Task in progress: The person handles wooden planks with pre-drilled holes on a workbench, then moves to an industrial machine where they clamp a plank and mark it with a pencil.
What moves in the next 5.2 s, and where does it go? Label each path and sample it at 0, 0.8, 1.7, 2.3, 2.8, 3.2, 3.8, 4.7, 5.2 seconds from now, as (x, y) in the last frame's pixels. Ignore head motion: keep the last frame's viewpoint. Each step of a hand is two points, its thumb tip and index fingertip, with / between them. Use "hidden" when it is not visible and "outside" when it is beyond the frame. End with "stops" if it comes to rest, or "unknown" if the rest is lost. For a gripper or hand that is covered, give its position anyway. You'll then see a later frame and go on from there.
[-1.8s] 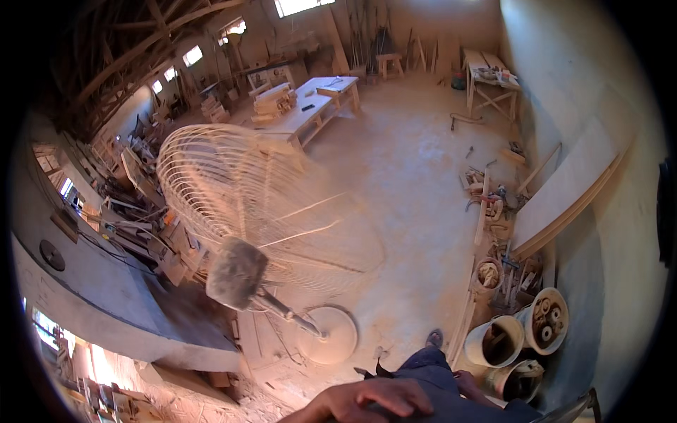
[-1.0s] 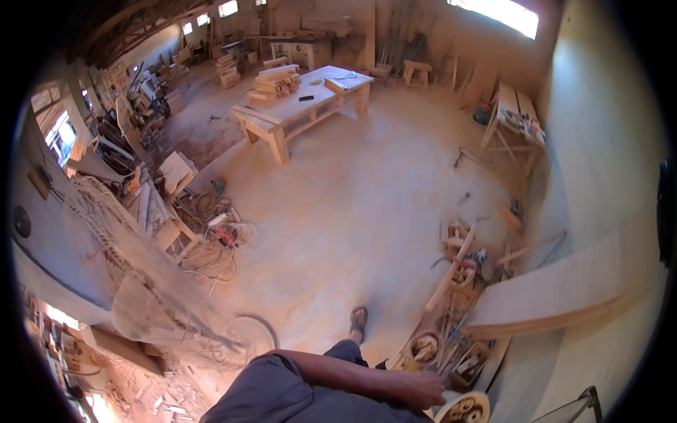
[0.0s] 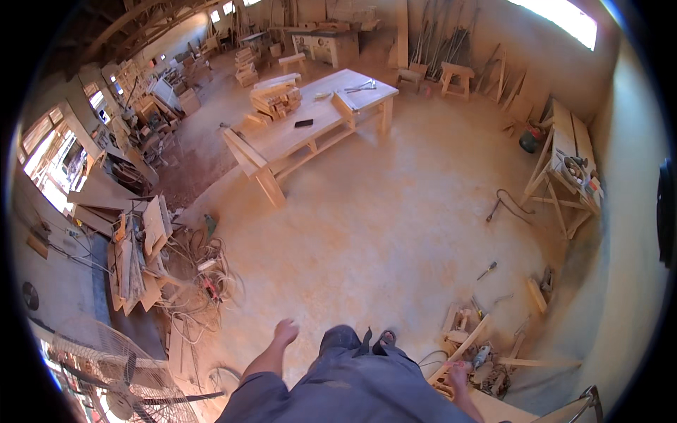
red pencil: hidden (346, 91) (346, 91) (346, 91) (346, 91) (347, 102) (378, 110) (346, 100) (304, 95)
left hand: (296, 327)/(291, 320) (303, 226)/(299, 225) (294, 179)/(290, 186) (281, 137)/(277, 143) (305, 105)/(301, 110) (300, 111)/(296, 115) (283, 89)/(279, 95) (295, 97)/(293, 103) (288, 103)/(287, 108)
right hand: (449, 370)/(448, 372) (440, 259)/(438, 259) (364, 117)/(364, 119) (359, 115)/(358, 118) (348, 99)/(347, 97) (352, 105)/(352, 104) (381, 114)/(382, 115) (349, 106)/(349, 105) (305, 99)/(305, 103)

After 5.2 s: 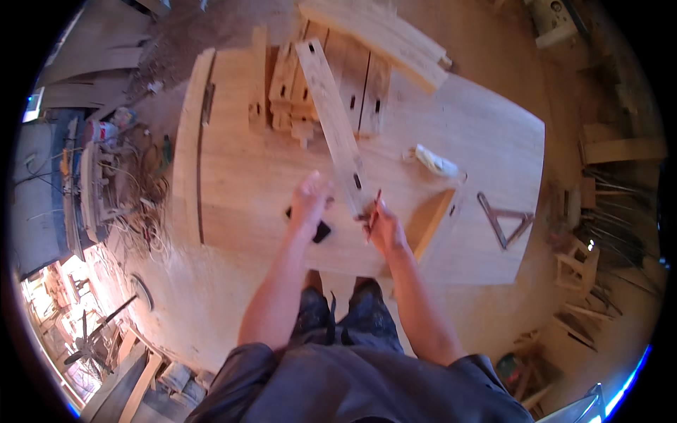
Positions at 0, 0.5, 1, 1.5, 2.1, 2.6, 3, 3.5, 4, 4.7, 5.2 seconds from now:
red pencil: (373, 215) (373, 226) (395, 186) (445, 120) (442, 116) (427, 124) (431, 145) (429, 147) (427, 148) (428, 139) (429, 139)
slotted wooden plank: (332, 125) (338, 135) (342, 95) (339, 91) (337, 92) (338, 98) (334, 100) (336, 99) (340, 104) (334, 116) (331, 115)
slotted wooden plank with dark knot: (372, 42) (372, 42) (372, 42) (372, 42) (372, 58) (359, 72) (362, 88) (363, 87) (362, 80) (366, 84) (366, 89)
left hand: (328, 183)/(322, 176) (331, 152)/(332, 151) (349, 122)/(340, 112) (356, 90)/(327, 74) (350, 85)/(323, 75) (341, 84)/(319, 75) (339, 85)/(319, 74) (344, 86)/(322, 73) (318, 45)/(299, 15) (312, 34)/(290, 11) (310, 32)/(288, 10)
right hand: (381, 202)/(368, 207) (381, 213)/(369, 218) (395, 170)/(383, 177) (453, 94)/(438, 102) (421, 137)/(429, 112) (404, 138)/(402, 128) (406, 164)/(407, 145) (401, 162)/(406, 141) stops

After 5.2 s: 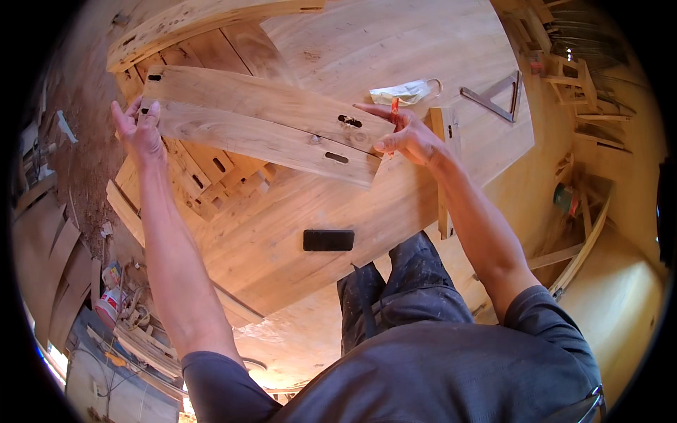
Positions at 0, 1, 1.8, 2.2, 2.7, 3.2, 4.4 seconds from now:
red pencil: (394, 114) (393, 114) (387, 111) (355, 7) (347, 16) (356, 40) (372, 199)
slotted wooden plank: (259, 140) (259, 140) (257, 143) (264, 144) (267, 141) (270, 145) (251, 112)
slotted wooden plank with dark knot: (270, 103) (270, 102) (262, 105) (254, 75) stops
slotted wooden plank with tenon: (206, 19) (206, 19) (206, 19) (214, 14) (223, 25) (235, 30) (253, 117)
left hand: (157, 101)/(118, 105) (156, 102)/(117, 105) (163, 113)/(137, 98) (173, 113)/(143, 98) (178, 109)/(151, 93) (176, 111)/(149, 95) (215, 141)/(194, 138)
right hand: (376, 148)/(358, 110) (373, 147)/(357, 109) (369, 143)/(352, 106) (344, 24)/outside (337, 42)/(326, 28) (343, 44)/(334, 43) (345, 237)/(338, 187)

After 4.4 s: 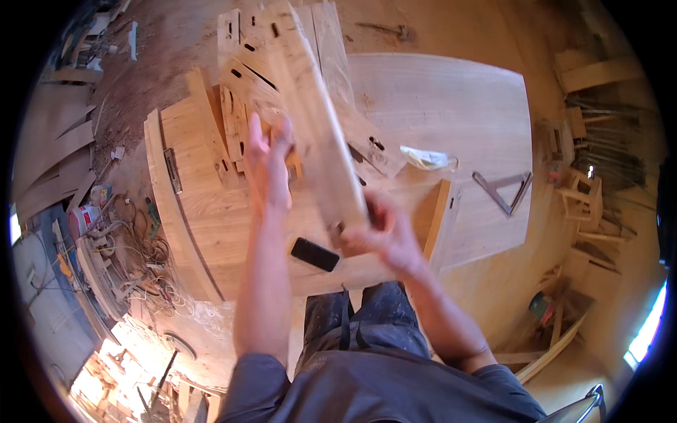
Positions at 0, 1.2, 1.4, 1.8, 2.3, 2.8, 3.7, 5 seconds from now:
red pencil: (374, 215) (394, 194) (397, 194) (409, 193) (402, 185) (405, 179) (407, 183) (404, 176)
slotted wooden plank with tenon: (315, 122) (295, 156) (288, 156) (296, 150) stops
left hand: (289, 121)/(265, 113) (238, 140)/(227, 113) (215, 127)/(197, 111) (212, 121)/(195, 106) (207, 118)/(186, 104) (208, 123)/(182, 108) (222, 125)/(183, 115) (214, 117)/(181, 103)
right hand: (344, 232)/(352, 199) (373, 190)/(386, 174) (373, 188)/(387, 170) (388, 183)/(400, 171) (381, 177)/(390, 162) (383, 172)/(388, 163) (392, 171)/(398, 166) (383, 171)/(388, 164)

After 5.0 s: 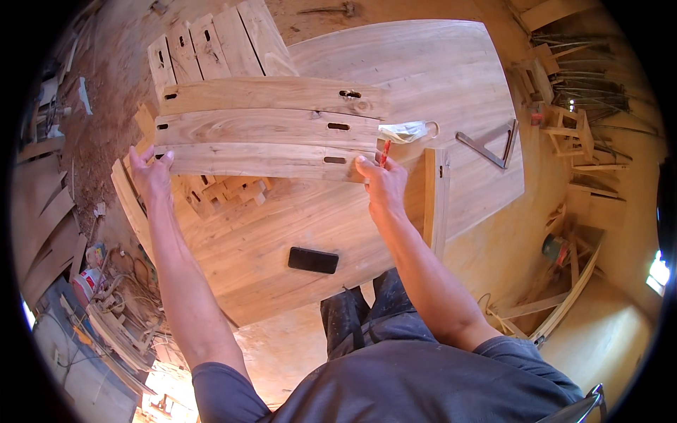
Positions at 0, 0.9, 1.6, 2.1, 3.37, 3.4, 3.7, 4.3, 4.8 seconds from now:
red pencil: (382, 158) (380, 154) (379, 153) (385, 155) (391, 182) (391, 185) (389, 183) (387, 181) (337, 180)
left hand: (169, 152)/(134, 148) (169, 154)/(136, 142) (168, 154)/(129, 154) (174, 158)/(135, 158) (289, 180)/(297, 131) (288, 180)/(297, 131) (288, 177)/(300, 130) (296, 177)/(299, 131) (298, 179)/(300, 134)
right hand: (358, 159)/(362, 149) (358, 158)/(356, 157) (355, 158)/(355, 156) (359, 158)/(364, 159) (371, 172)/(380, 155) (372, 172)/(383, 154) (369, 177)/(385, 151) (373, 173)/(382, 149) (345, 185)/(341, 141)

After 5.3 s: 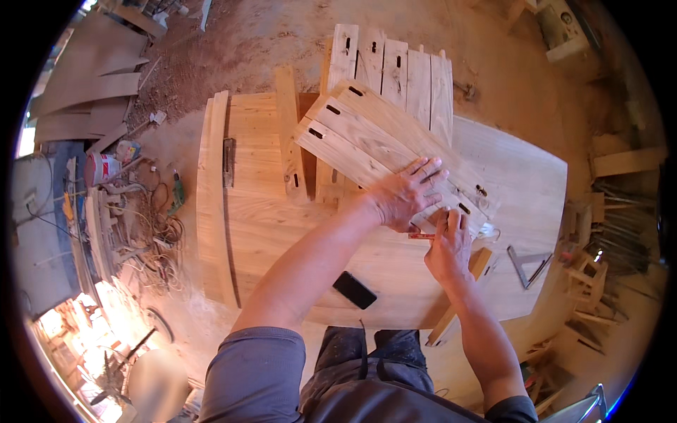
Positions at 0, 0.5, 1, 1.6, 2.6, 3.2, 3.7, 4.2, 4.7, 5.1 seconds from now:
red pencil: (424, 236) (430, 234) (429, 233) (406, 293) (493, 246) (456, 348) outside outside (256, 419) (198, 382)
slotted wooden plank: (391, 148) (391, 148) (391, 148) (391, 148) (406, 153) (359, 304) (305, 420) (280, 405) (228, 406) outside
slotted wooden plank with tenon: (374, 172) (377, 169) (377, 168) (386, 184) (390, 193) (390, 193) (390, 193) (390, 193) (390, 193) hidden
left hand: (418, 223)/(439, 196) (423, 227)/(442, 196) (424, 226)/(442, 195) (410, 222)/(436, 192) (320, 111)/(287, 91) (283, 303)/(265, 291) outside outside outside outside
right hand: (440, 243)/(446, 212) (442, 241)/(447, 212) (443, 245)/(449, 212) (401, 291)/(404, 283) (486, 235)/(478, 242) (455, 335)/(448, 337) (437, 422)/(446, 405) outside/(369, 418) (247, 419)/(248, 409) (185, 376)/(196, 382)

